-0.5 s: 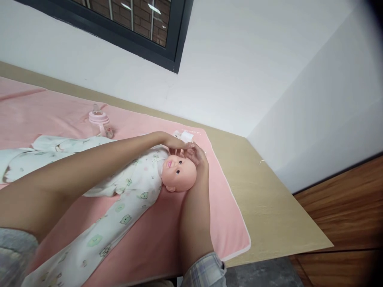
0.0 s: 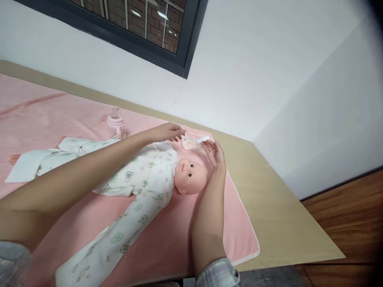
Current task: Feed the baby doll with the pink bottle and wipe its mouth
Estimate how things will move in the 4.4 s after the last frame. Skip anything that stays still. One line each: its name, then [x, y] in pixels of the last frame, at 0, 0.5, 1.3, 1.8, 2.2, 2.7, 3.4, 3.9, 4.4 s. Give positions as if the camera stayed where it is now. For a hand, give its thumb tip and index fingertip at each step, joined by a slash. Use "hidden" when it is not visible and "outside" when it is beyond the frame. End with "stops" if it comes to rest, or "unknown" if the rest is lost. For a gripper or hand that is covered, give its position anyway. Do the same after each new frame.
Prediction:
white folded wipe: [203, 140] [184, 150] [171, 143] [170, 162] [172, 168] [173, 166] [176, 160] [179, 158] [181, 157]
left hand: [188, 133]/[184, 137] [180, 154]/[186, 146] [176, 146]/[180, 143] [177, 163]/[173, 163] [178, 168]/[176, 170] [176, 167]/[180, 169] [175, 160]/[180, 162] [177, 158]/[183, 162] [176, 155]/[184, 162]
right hand: [214, 140]/[210, 141] [201, 130]/[194, 146] [184, 145]/[180, 146] [203, 146]/[199, 146] [197, 150]/[194, 149] stops

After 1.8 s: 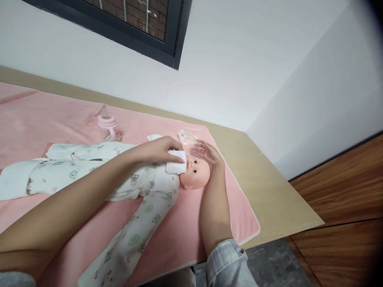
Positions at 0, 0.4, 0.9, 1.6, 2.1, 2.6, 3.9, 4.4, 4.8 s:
white folded wipe: [177, 162] [179, 167] [179, 165] [181, 159] [184, 156] [186, 155] [183, 163] stops
left hand: [182, 161]/[178, 162] [183, 166]/[181, 168] [181, 165]/[184, 167] [179, 159]/[183, 160] [181, 156]/[187, 159] [179, 153]/[188, 159] [179, 164]/[186, 166] [181, 165]/[181, 167] [180, 162]/[181, 164]
right hand: [203, 142]/[199, 141] [197, 146]/[193, 145] stops

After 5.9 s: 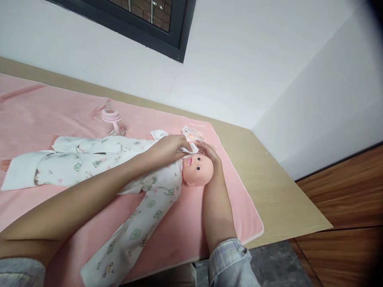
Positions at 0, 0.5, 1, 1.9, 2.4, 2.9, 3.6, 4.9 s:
white folded wipe: [190, 150] [193, 153] [193, 156] [185, 159] [185, 157] [189, 153] [193, 154] [174, 133]
left hand: [187, 152]/[191, 155] [189, 157]/[192, 160] [189, 159]/[192, 163] [183, 161]/[184, 164] [183, 158]/[183, 161] [187, 155]/[189, 157] [189, 157]/[193, 159] [173, 137]/[174, 136]
right hand: [199, 142]/[197, 141] [199, 143]/[197, 142] [198, 143]/[197, 141] [199, 142]/[196, 141] [199, 143]/[197, 142] [199, 143]/[198, 142] [198, 142]/[196, 141] [188, 137]/[181, 139]

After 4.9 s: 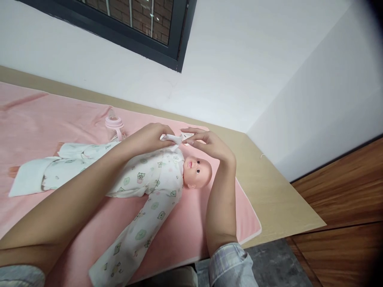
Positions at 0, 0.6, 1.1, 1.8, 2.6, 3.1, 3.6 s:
pink baby bottle: [114, 127] [114, 127] [114, 127] [113, 126] [116, 120] [162, 123] [170, 127]
white folded wipe: [176, 139] [195, 141] [197, 133] [194, 137] [194, 137] [194, 137] hidden
clear bottle cap: hidden hidden hidden [213, 149] [213, 134] [214, 118] [183, 117]
left hand: [175, 142]/[176, 141] [161, 131]/[163, 130] [117, 101]/[119, 101] [120, 129]/[110, 112] [124, 125]/[118, 112] [164, 131]/[168, 114] [176, 139]/[176, 112]
right hand: [189, 142]/[183, 144] [201, 141]/[200, 141] [201, 141]/[201, 134] [214, 146]/[216, 142] unknown

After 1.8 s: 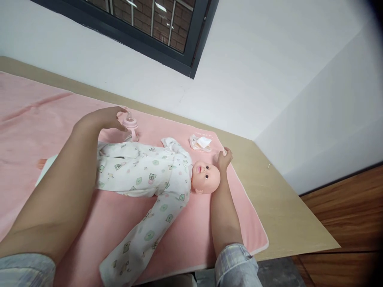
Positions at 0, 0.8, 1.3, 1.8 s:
pink baby bottle: [129, 126] [133, 121] [177, 127] [186, 131]
clear bottle cap: [221, 155] [223, 140] [226, 125] [199, 123]
left hand: [136, 129]/[128, 113] [139, 126]/[134, 114] [178, 135]/[182, 119] [189, 143]/[191, 118]

